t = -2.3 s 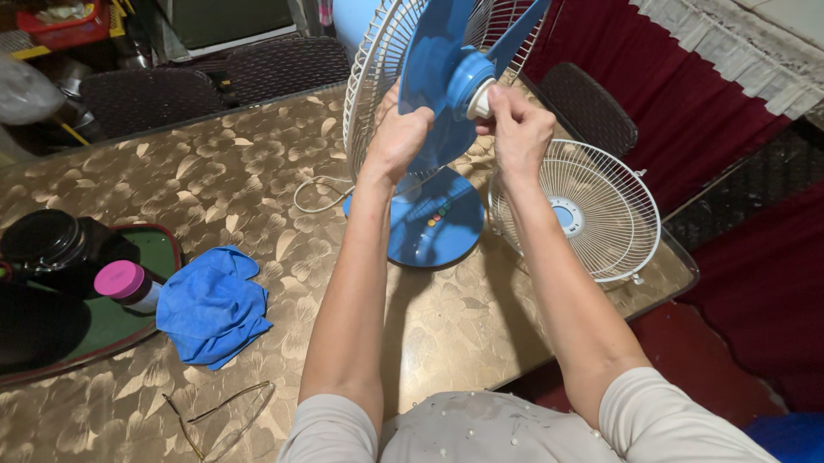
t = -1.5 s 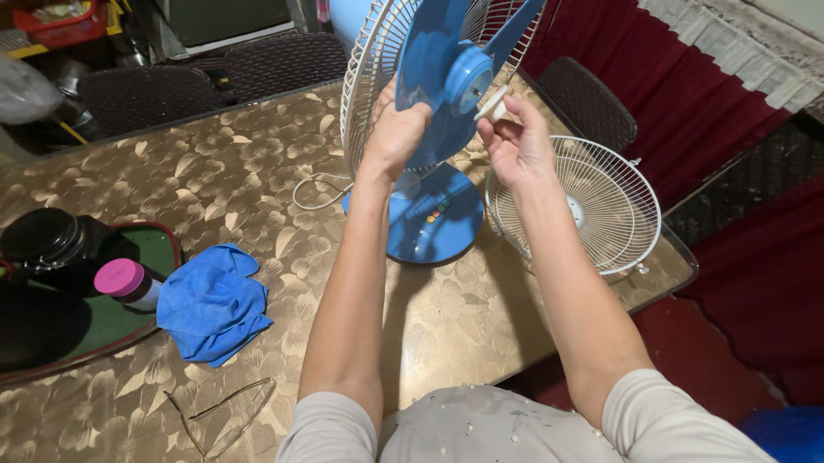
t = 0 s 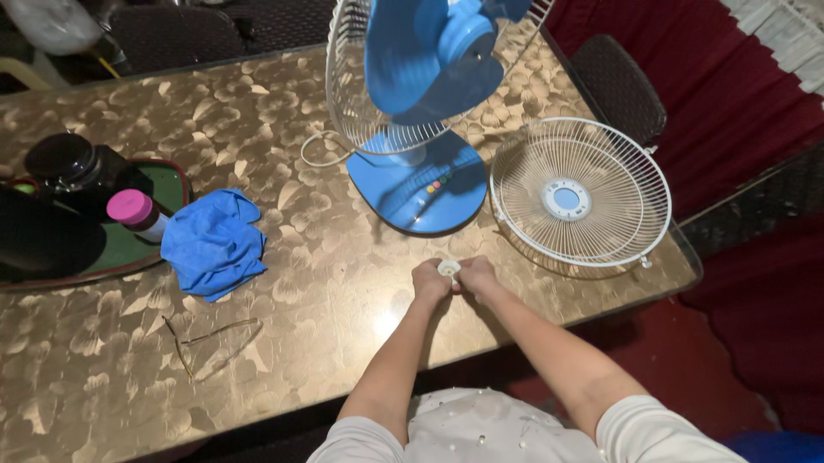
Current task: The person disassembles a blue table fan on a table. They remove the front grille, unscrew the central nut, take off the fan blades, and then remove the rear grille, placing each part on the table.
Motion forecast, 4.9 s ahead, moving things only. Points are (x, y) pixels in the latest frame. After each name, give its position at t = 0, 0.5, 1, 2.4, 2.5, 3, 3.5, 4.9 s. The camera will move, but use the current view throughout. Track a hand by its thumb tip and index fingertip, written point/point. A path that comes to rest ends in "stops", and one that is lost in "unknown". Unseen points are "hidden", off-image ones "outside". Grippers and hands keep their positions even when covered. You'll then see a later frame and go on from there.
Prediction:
blue three-blade fan propeller: (457, 45) (457, 45) (465, 35) (468, 47) (468, 47) (472, 52) (481, 52) (492, 63)
white wire rear fan grille: (418, 45) (418, 45) (418, 45) outside outside outside outside outside
left hand: (451, 280)/(450, 267) (430, 190)/(434, 176) (352, 85)/(355, 69) (337, 52)/outside (345, 55)/outside outside outside outside
right hand: (457, 272)/(450, 269) (456, 214)/(453, 217) (457, 44)/(503, 23) (440, 54)/(479, 8) (441, 56)/(481, 8) (442, 59)/outside (445, 56)/(485, 17) (463, 69)/(502, 15)

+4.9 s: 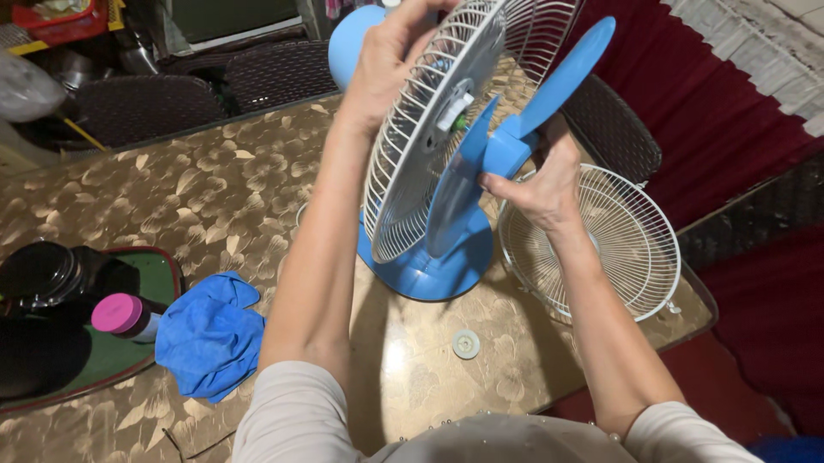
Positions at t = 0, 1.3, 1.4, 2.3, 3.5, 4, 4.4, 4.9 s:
blue three-blade fan propeller: (506, 149) (524, 174) (524, 181) (422, 367) (362, 370) stops
left hand: (450, 31)/(455, 2) (428, 225)/(395, 184) (439, 258)/(417, 225) (337, 393)/(341, 379) (366, 419)/(347, 380) (370, 390)/(367, 366) (461, 333)/(474, 312) (443, 271)/(443, 248)
right hand: (487, 176)/(522, 116) (504, 208)/(542, 163) (504, 214)/(545, 168) (405, 431)/(448, 362) (385, 387)/(380, 363) (406, 369)/(403, 352) (509, 278)/(506, 272) (524, 155)/(523, 139)

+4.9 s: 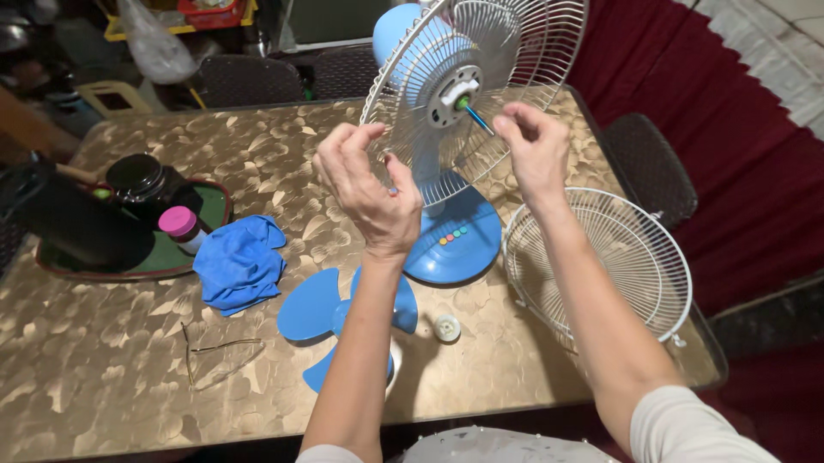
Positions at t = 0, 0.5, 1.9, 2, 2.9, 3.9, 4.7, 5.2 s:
left hand: (394, 167)/(389, 136) (378, 123)/(360, 75) (371, 139)/(368, 74) (366, 152)/(373, 80) (368, 153)/(379, 81) stops
right hand: (498, 121)/(503, 112) (457, 88)/(468, 102) (445, 106)/(472, 117) (446, 106)/(464, 113) (461, 109)/(484, 110) (456, 98)/(458, 102) (471, 75)/(460, 100) (471, 83)/(463, 96)

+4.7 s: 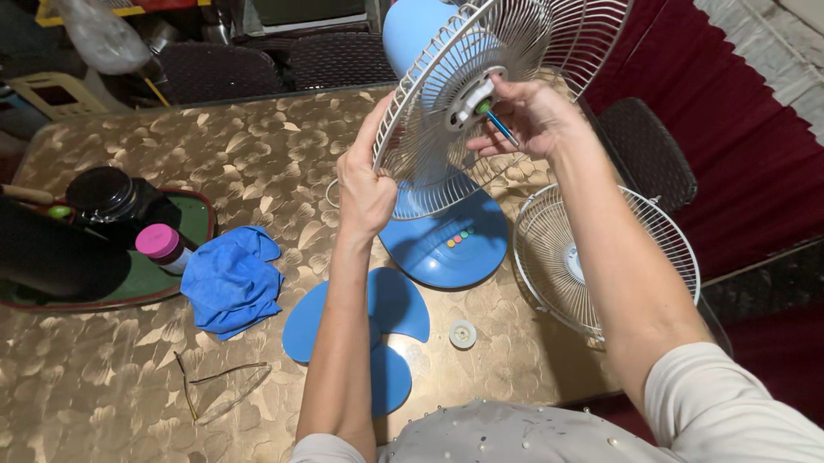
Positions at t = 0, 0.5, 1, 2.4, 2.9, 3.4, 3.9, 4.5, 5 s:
right hand: (492, 73)/(477, 100) (491, 82)/(480, 95) (471, 106)/(485, 100) (474, 94)/(483, 87) (470, 101)/(484, 91) (478, 90)/(490, 91) (502, 79)/(503, 89) (504, 81)/(507, 78) (475, 123)/(479, 116)

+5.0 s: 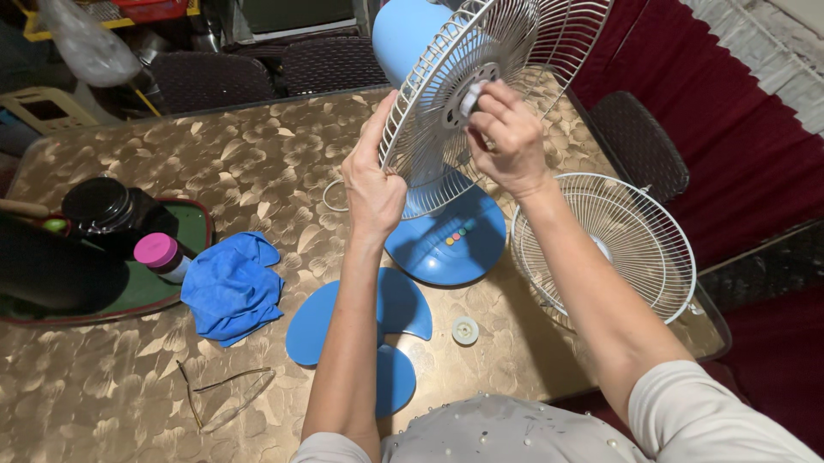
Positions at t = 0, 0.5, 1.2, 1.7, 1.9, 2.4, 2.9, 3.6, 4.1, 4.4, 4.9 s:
white ring lock nut with tabs: (472, 98) (478, 91) (475, 97) (472, 96) (471, 100) (470, 97) (477, 96) (478, 103) (507, 120) (529, 146) (529, 233)
left hand: (391, 161)/(391, 92) (386, 166)/(390, 92) (384, 169)/(389, 92) (383, 166)/(388, 93) (382, 168)/(388, 93) (383, 167)/(388, 92) (385, 166)/(390, 92) (383, 166)/(388, 93) (385, 168)/(386, 92) (388, 181)/(369, 108) (434, 255)/(408, 227)
right hand: (470, 119)/(474, 112) (471, 100)/(481, 88) (475, 88)/(482, 89) (491, 73)/(482, 88) (475, 91)/(478, 92) (486, 75)/(474, 88) (487, 85)/(499, 72) (477, 107)/(487, 89) (487, 129)/(517, 98) (505, 159)/(540, 127) (510, 241)/(532, 225)

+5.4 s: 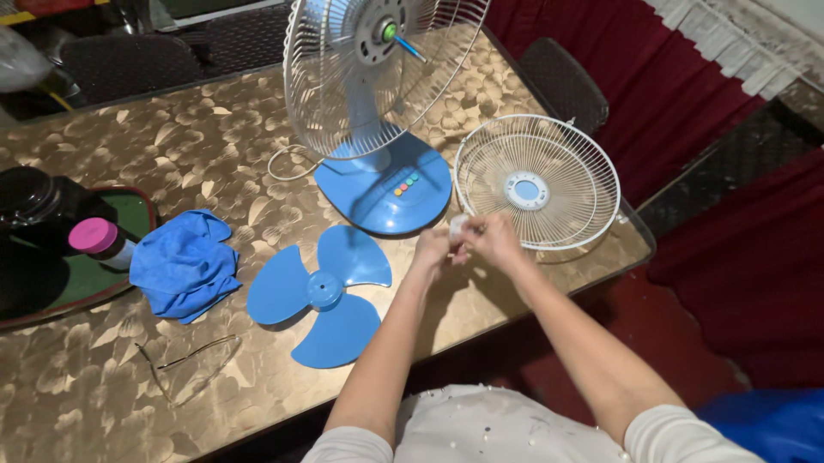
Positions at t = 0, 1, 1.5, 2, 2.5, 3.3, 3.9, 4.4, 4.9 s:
white ring lock nut with tabs: (460, 228) (459, 251) stops
white wire rear fan grille: (381, 35) (381, 35) (381, 35) (378, 18) (377, 22) (387, 29) (410, 36) (432, 75) (403, 159)
left hand: (459, 237)/(463, 238) (404, 146)/(415, 121) (330, 76)/(274, 3) (307, 94)/(266, 68) (295, 98)/(286, 86) (299, 93)/(291, 78) (304, 101)/(301, 83) (307, 139)/(307, 120) (301, 234)/(300, 221)
right hand: (460, 233)/(462, 226) (440, 144)/(438, 141) outside outside outside outside/(486, 10) (523, 2)/(517, 18) (564, 53)/(554, 65) (537, 130)/(536, 141)

